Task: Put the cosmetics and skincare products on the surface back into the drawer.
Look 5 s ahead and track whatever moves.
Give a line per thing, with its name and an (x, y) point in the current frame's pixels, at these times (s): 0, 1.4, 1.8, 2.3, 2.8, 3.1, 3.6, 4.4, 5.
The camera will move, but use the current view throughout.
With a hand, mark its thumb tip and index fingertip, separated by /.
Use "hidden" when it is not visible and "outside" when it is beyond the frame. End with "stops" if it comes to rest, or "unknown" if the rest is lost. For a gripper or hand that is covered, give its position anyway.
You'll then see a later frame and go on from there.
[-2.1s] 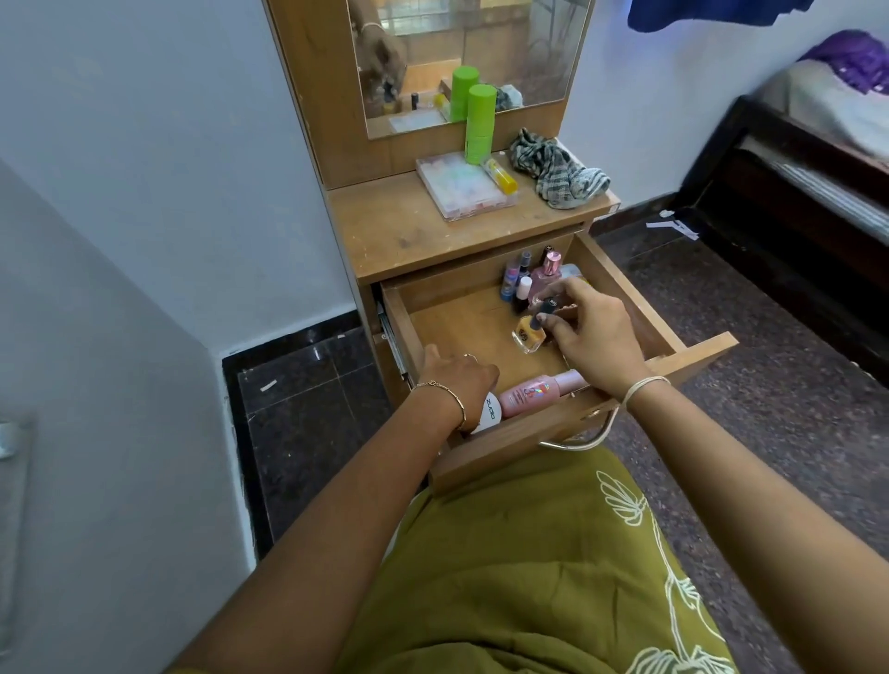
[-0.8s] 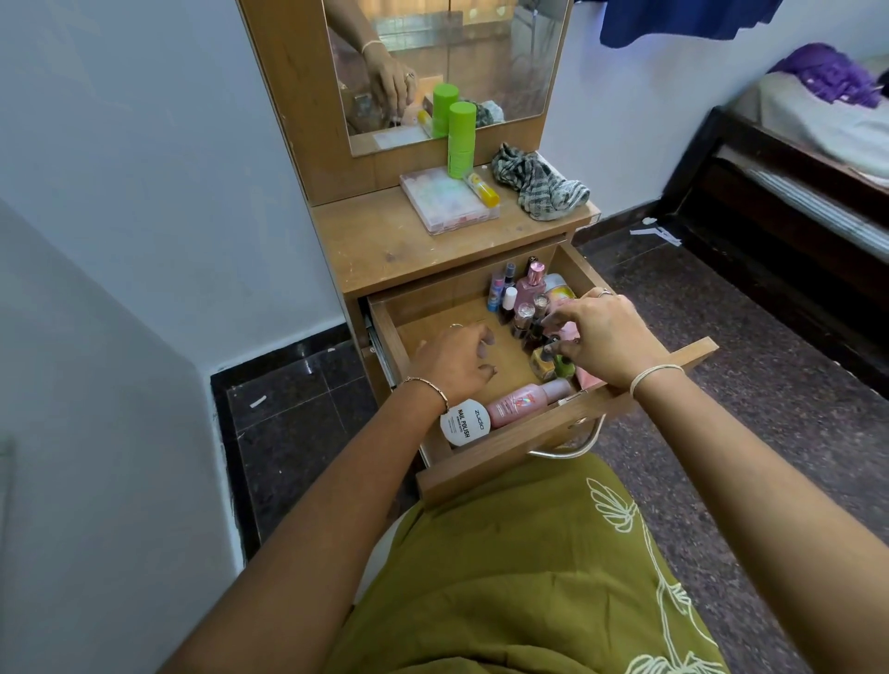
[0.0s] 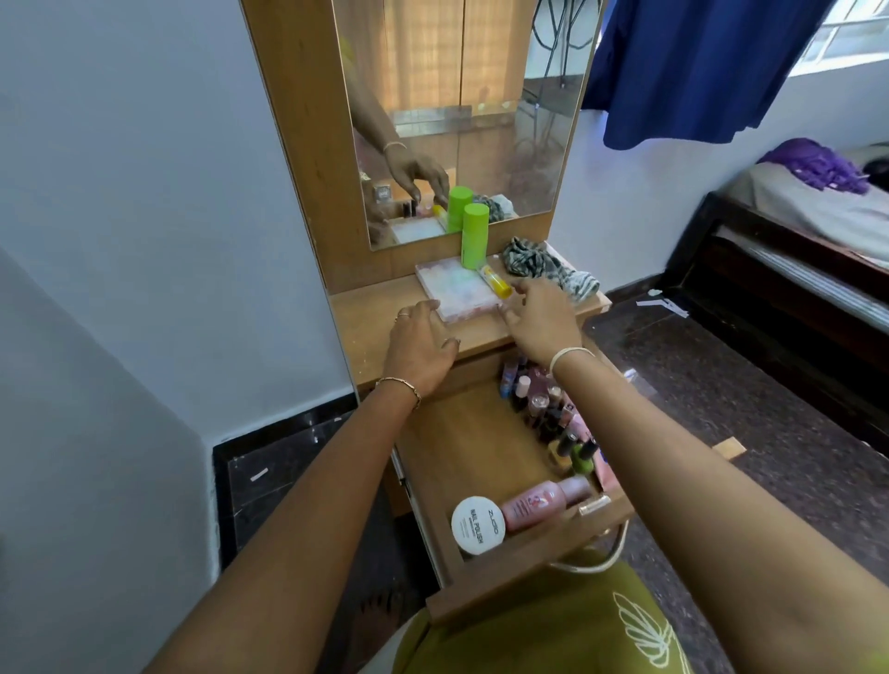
small yellow bottle with pink cap: (495, 282) (504, 447) (541, 458) (556, 464) stops
lime green bottle: (474, 236) (474, 236) (474, 236) (474, 236) (474, 236) (474, 236) (474, 236) (477, 239) (503, 328)
left hand: (457, 340)/(438, 303) (499, 446)/(491, 420) (540, 460)/(550, 439) (559, 465)/(568, 449) (541, 461)/(552, 433) (513, 412)/(520, 388) (454, 339)/(432, 319) (457, 339)/(423, 309) (493, 346)/(483, 317)
right hand: (504, 304)/(513, 285) (543, 413)/(543, 426) (581, 400)/(575, 410) (584, 399)/(578, 411) (583, 401)/(576, 412) (578, 382)/(570, 396) (500, 252)/(505, 211) (482, 226)/(480, 207) (513, 311)/(511, 291)

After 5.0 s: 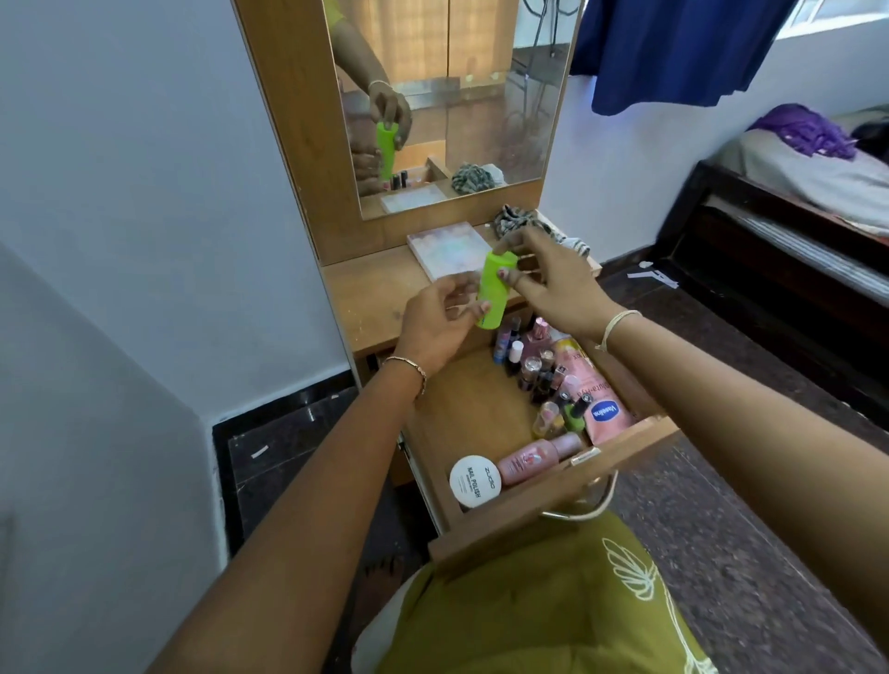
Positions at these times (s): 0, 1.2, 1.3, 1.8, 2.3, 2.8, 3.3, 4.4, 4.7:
lime green bottle: (495, 289) (524, 389) stops
flat pastel makeup palette: (451, 254) (451, 254) (451, 254) (451, 254) (451, 254) (451, 254) (466, 261) (463, 386) (457, 389)
left hand: (485, 307)/(475, 280) (530, 411)/(515, 377) (530, 411)/(515, 376) (484, 351)/(492, 329) (443, 302)/(429, 268) (443, 294)/(431, 268) (457, 299)/(443, 268) (465, 429)/(453, 390) (460, 422)/(459, 384)
right hand: (504, 272)/(502, 252) (592, 351)/(581, 348) (590, 352)/(580, 349) (578, 347)/(571, 349) (526, 281)/(523, 267) (495, 260)/(505, 263) (517, 252)/(514, 258) (501, 381)/(506, 375) (489, 383)/(495, 379)

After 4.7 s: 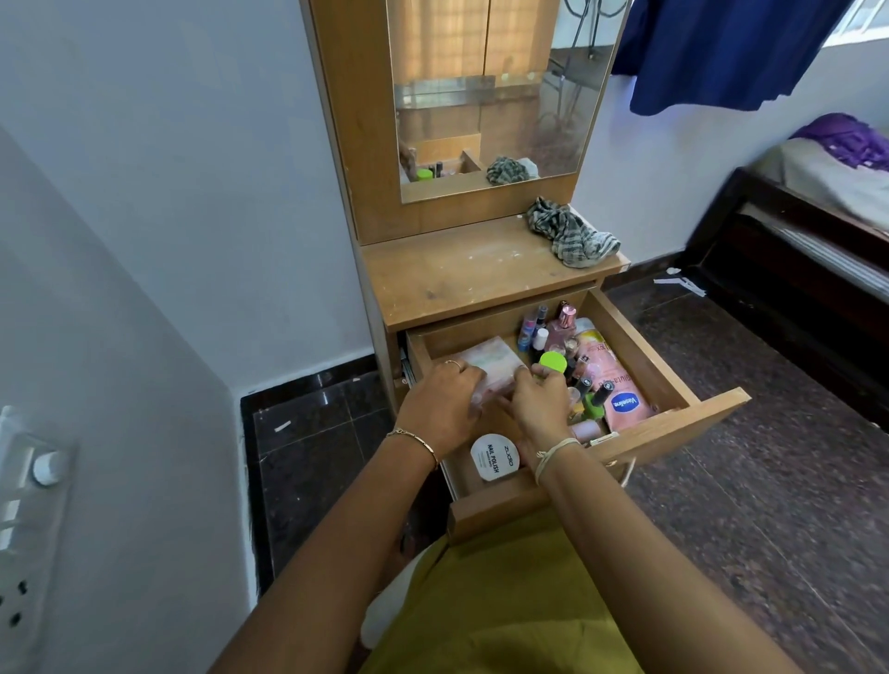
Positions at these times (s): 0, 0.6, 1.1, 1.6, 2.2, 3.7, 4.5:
lime green bottle: (551, 366) (551, 366) (551, 366) (551, 366) (551, 366) (514, 346) (519, 353)
left hand: (485, 399)/(486, 364) (487, 391)/(488, 373) (487, 391)/(486, 383) (482, 394)/(483, 385) (493, 402)/(488, 385) (518, 348)/(512, 323) (597, 476)/(581, 447)
right hand: (514, 365)/(520, 363) (510, 394)/(501, 386) (498, 395)/(495, 389) (498, 401)/(498, 394) (508, 402)/(507, 397) (607, 359)/(593, 353) (629, 379)/(613, 372)

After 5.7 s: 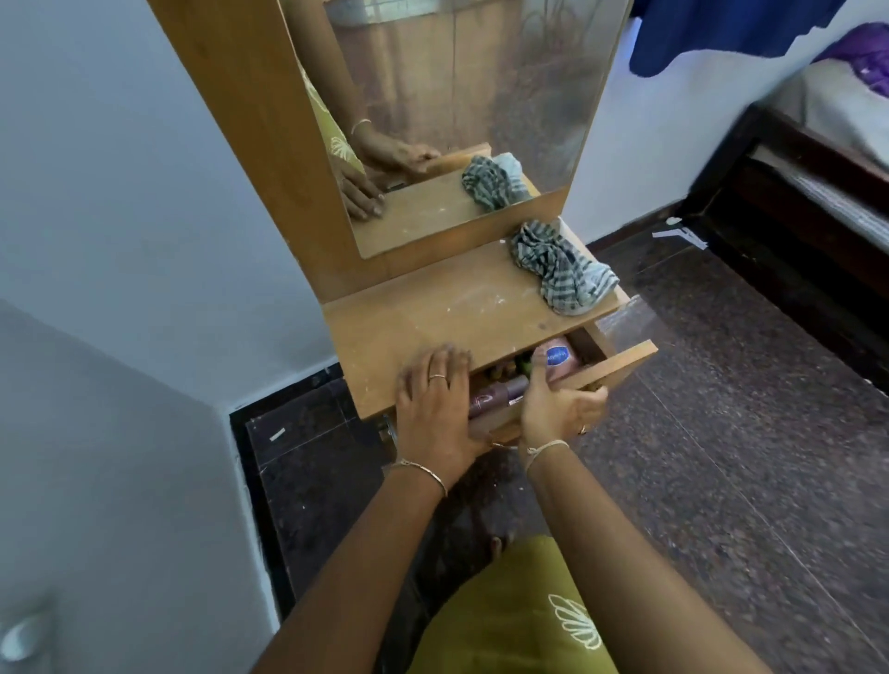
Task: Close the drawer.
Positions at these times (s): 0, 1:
wooden drawer with metal handle: (511, 385) (489, 364)
left hand: (497, 434)/(463, 350) (434, 394)/(453, 337)
right hand: (538, 351)/(598, 387) (491, 340)/(519, 340)

